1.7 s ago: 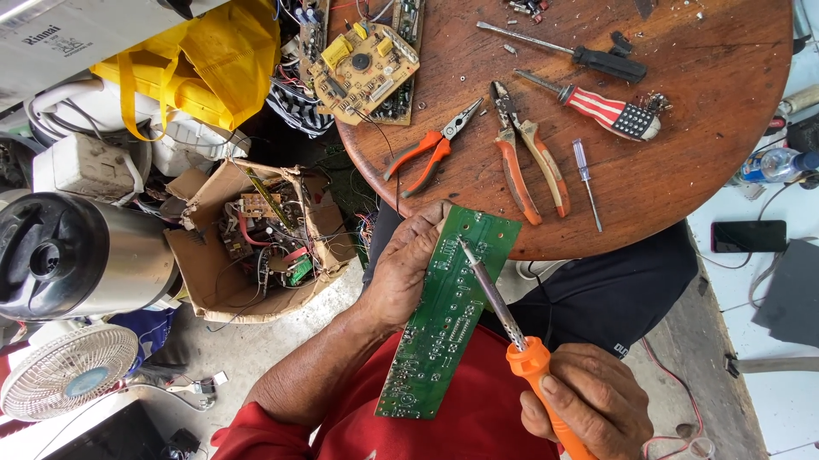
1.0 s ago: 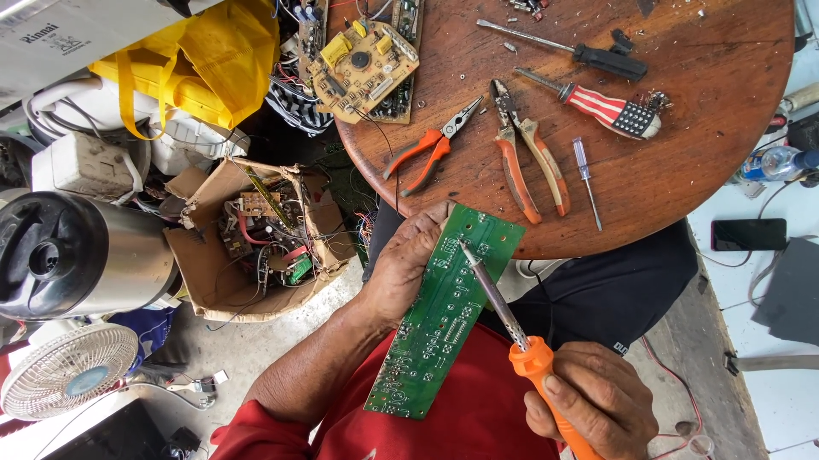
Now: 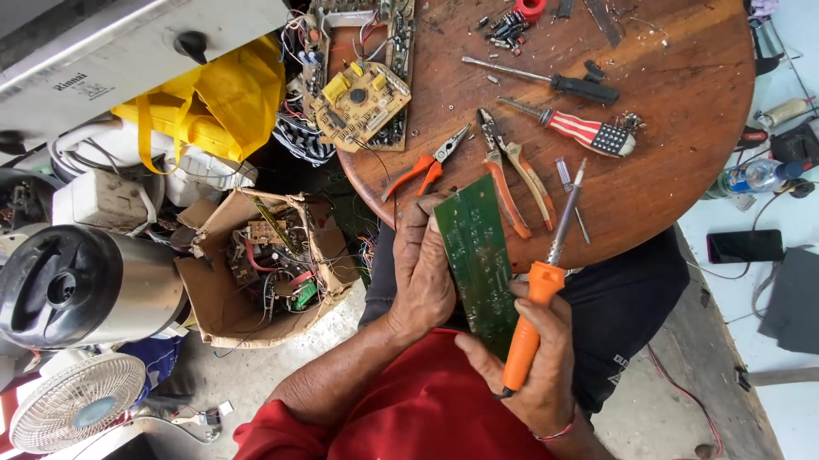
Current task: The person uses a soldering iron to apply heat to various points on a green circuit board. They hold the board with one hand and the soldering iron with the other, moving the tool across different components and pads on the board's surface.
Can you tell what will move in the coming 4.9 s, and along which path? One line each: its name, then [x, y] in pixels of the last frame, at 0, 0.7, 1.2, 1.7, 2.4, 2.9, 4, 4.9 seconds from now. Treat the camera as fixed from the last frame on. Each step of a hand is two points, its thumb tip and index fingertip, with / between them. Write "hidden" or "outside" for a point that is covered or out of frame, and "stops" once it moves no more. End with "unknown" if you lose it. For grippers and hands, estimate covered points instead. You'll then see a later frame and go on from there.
green circuit board: [479, 266] [536, 258] [557, 242] [554, 239] [516, 208] [500, 198] stops
orange-handled soldering iron: [545, 280] [615, 260] [630, 239] [626, 233] [535, 325] [499, 313] [494, 303] [508, 294]
left hand: [437, 219]/[454, 211] [446, 245]/[470, 247] [459, 250]/[462, 239] [459, 254]/[476, 237] [443, 237]/[433, 223] [427, 229]/[423, 220] [428, 223]/[431, 227] [425, 221]/[432, 223]
right hand: [460, 342]/[522, 304] [569, 311]/[594, 293] [597, 289]/[610, 276] [603, 287]/[603, 269] [530, 368]/[546, 341] [501, 351]/[516, 325] [499, 336]/[512, 314] [526, 322]/[530, 296]

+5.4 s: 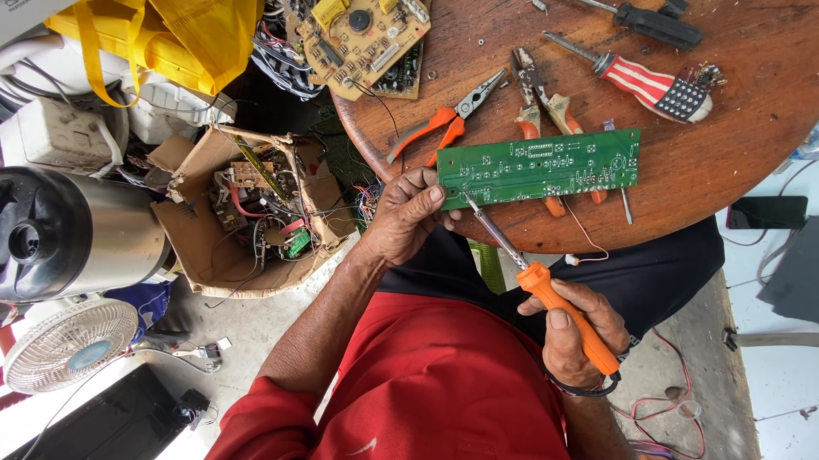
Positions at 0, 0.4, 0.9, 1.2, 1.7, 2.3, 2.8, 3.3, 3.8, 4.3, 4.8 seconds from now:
orange-handled soldering iron: [534, 279] [531, 281] [524, 286] [524, 287] [521, 285] [523, 287] [516, 288] stops
right hand: [553, 311]/[558, 284] [548, 314]/[553, 289] [537, 324]/[546, 299] [535, 326]/[544, 299] [535, 321]/[543, 294] [537, 325]/[546, 297] [521, 324]/[533, 300] [506, 327]/[521, 308] stops

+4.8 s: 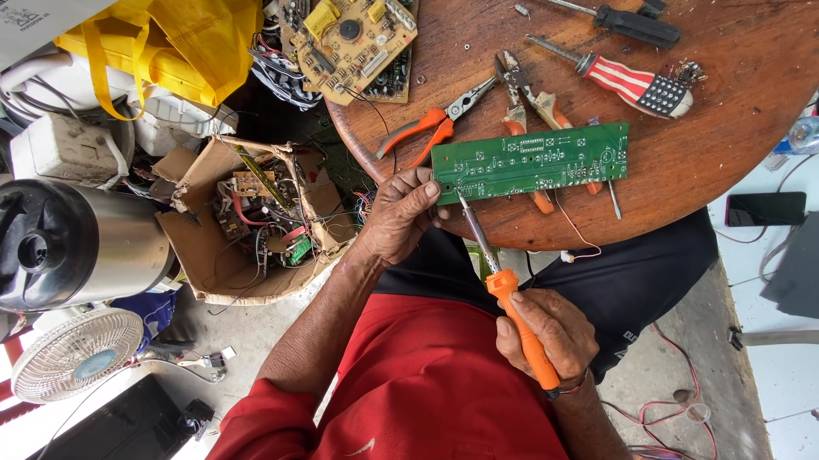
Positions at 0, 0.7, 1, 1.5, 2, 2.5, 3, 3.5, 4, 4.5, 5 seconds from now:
green circuit board: [531, 164] [530, 164] [530, 160] [553, 168] [535, 160] [528, 163] [522, 169] [523, 171] [526, 172] stops
orange-handled soldering iron: [502, 284] [543, 187] [493, 132] [521, 125] [500, 120] [541, 297] [550, 328] [541, 324] [537, 329] stops
left hand: [436, 186]/[439, 187] [438, 183]/[443, 183] [429, 183]/[442, 181] [471, 199]/[468, 181] [466, 186]/[460, 169] [462, 203]/[455, 193] [463, 208]/[439, 210] [471, 213]/[438, 212] [477, 218]/[443, 215] stops
right hand: [499, 319]/[516, 299] [492, 238]/[519, 211] [488, 196]/[489, 159] [505, 201]/[511, 160] [495, 187]/[493, 150] [543, 351]/[550, 321] [562, 375]/[581, 342] [555, 369]/[573, 341] [541, 374]/[560, 347] [541, 370]/[556, 345] [545, 376]/[561, 349]

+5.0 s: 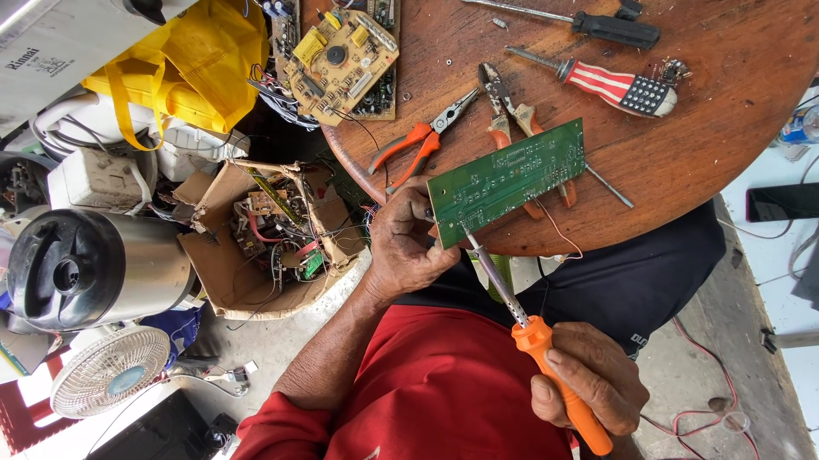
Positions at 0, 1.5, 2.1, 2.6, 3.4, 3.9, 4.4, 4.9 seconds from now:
green circuit board: [508, 181] [506, 177] [507, 178] [506, 178] [507, 178] [493, 203] [499, 175] [514, 162]
orange-handled soldering iron: [531, 336] [539, 313] [533, 315] [526, 323] [526, 321] [543, 147] [555, 113] [561, 110]
left hand: [459, 230]/[426, 229] [460, 226]/[425, 221] [461, 228]/[426, 222] [458, 226]/[427, 223] [455, 222]/[427, 223] [459, 239]/[436, 228] [448, 195]/[443, 189] [479, 164]/[465, 136]
right hand: [539, 381]/[553, 354] [562, 357]/[566, 325] [553, 355]/[561, 330] [532, 366]/[543, 341] [531, 364]/[544, 339] [505, 229]/[535, 175] [507, 216]/[543, 156] [517, 223]/[544, 144]

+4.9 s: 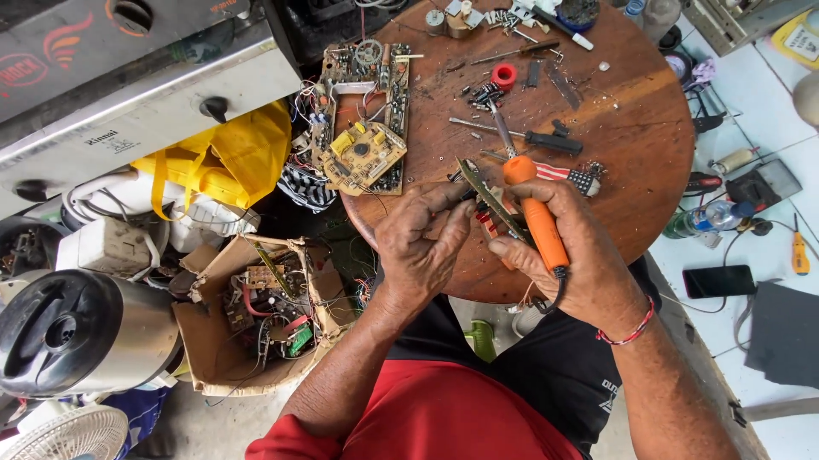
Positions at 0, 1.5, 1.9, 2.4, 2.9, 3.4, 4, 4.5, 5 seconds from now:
green circuit board: [493, 204] [490, 217] [488, 240] [477, 241] [462, 233] [443, 229] [445, 231] stops
orange-handled soldering iron: [520, 174] [538, 205] [523, 209] [508, 212] [527, 255] [489, 343] [498, 348] stops
left hand: [471, 205]/[461, 187] [461, 232]/[460, 194] [437, 245]/[452, 227] [451, 257]/[446, 245] [421, 240]/[421, 238] [400, 246]/[397, 238] [415, 254]/[412, 244] [424, 257]/[417, 246] [423, 255]/[419, 248]
right hand: [498, 249]/[511, 194] [476, 256]/[519, 221] [499, 265]/[518, 227] [471, 268]/[498, 228] [496, 321]/[525, 281] [494, 388]/[512, 358] [508, 391]/[520, 359] [511, 394]/[529, 364] [504, 392]/[521, 364]

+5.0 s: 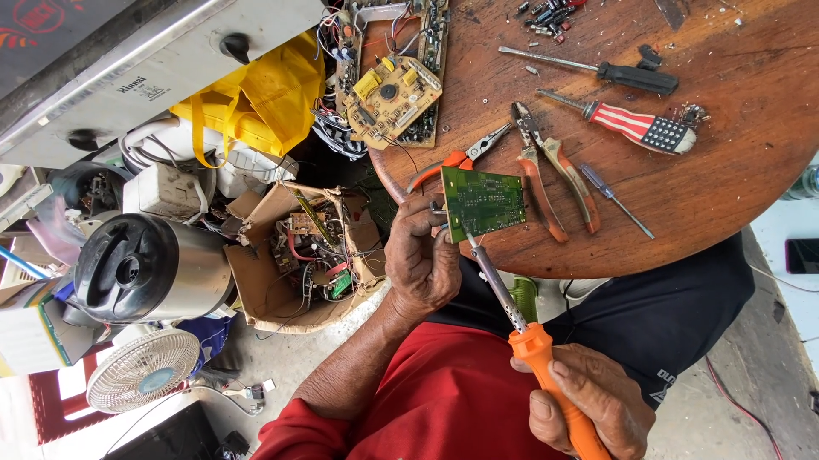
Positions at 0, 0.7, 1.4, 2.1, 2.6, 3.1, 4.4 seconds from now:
green circuit board: [482, 203] [487, 203] [483, 193] [465, 155] [478, 161] [491, 168] [490, 182]
orange-handled soldering iron: [530, 344] [533, 343] [506, 142] [494, 94] [507, 104] [531, 123] [547, 183]
left hand: [448, 231]/[445, 220] [448, 234]/[446, 223] [450, 211]/[450, 200] [449, 176]/[442, 159] [444, 175]/[443, 154] [458, 181]/[456, 167] [447, 196]/[441, 185]
right hand: [532, 393]/[556, 366] [535, 393]/[573, 373] [487, 237]/[511, 174] [470, 190]/[515, 120] [461, 202]/[516, 137] [471, 203]/[524, 149] [508, 260]/[542, 215]

